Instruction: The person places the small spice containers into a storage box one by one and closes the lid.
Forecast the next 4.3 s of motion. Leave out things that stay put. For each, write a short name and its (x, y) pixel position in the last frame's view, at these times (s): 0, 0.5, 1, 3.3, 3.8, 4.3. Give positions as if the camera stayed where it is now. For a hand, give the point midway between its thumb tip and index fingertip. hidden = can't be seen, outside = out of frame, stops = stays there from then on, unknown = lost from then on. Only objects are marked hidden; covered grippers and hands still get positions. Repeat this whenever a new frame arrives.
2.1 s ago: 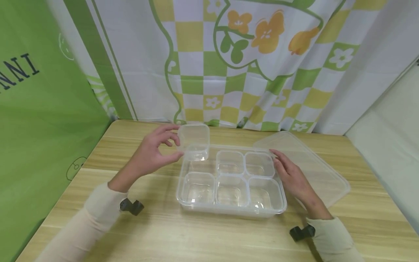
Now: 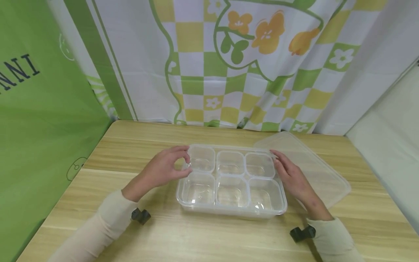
left hand: (192, 167) (190, 169) (191, 164) (194, 146) stops
right hand: (275, 154) (275, 155) (275, 155) (347, 182) unknown

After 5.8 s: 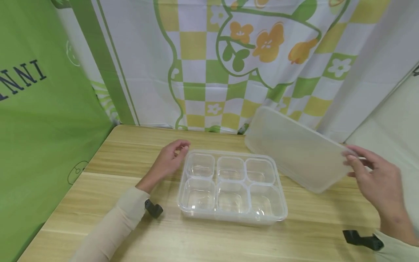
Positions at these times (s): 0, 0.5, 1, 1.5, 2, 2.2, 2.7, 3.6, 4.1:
translucent rectangular box lid: (297, 149) (273, 139) (244, 139) (240, 142) (237, 152) (234, 160) (231, 180) stops
left hand: (193, 145) (193, 131) (195, 129) (193, 138) (190, 141) (188, 147) (188, 159) stops
right hand: (348, 151) (324, 141) (299, 142) (300, 146) (292, 151) (286, 156) (282, 172) stops

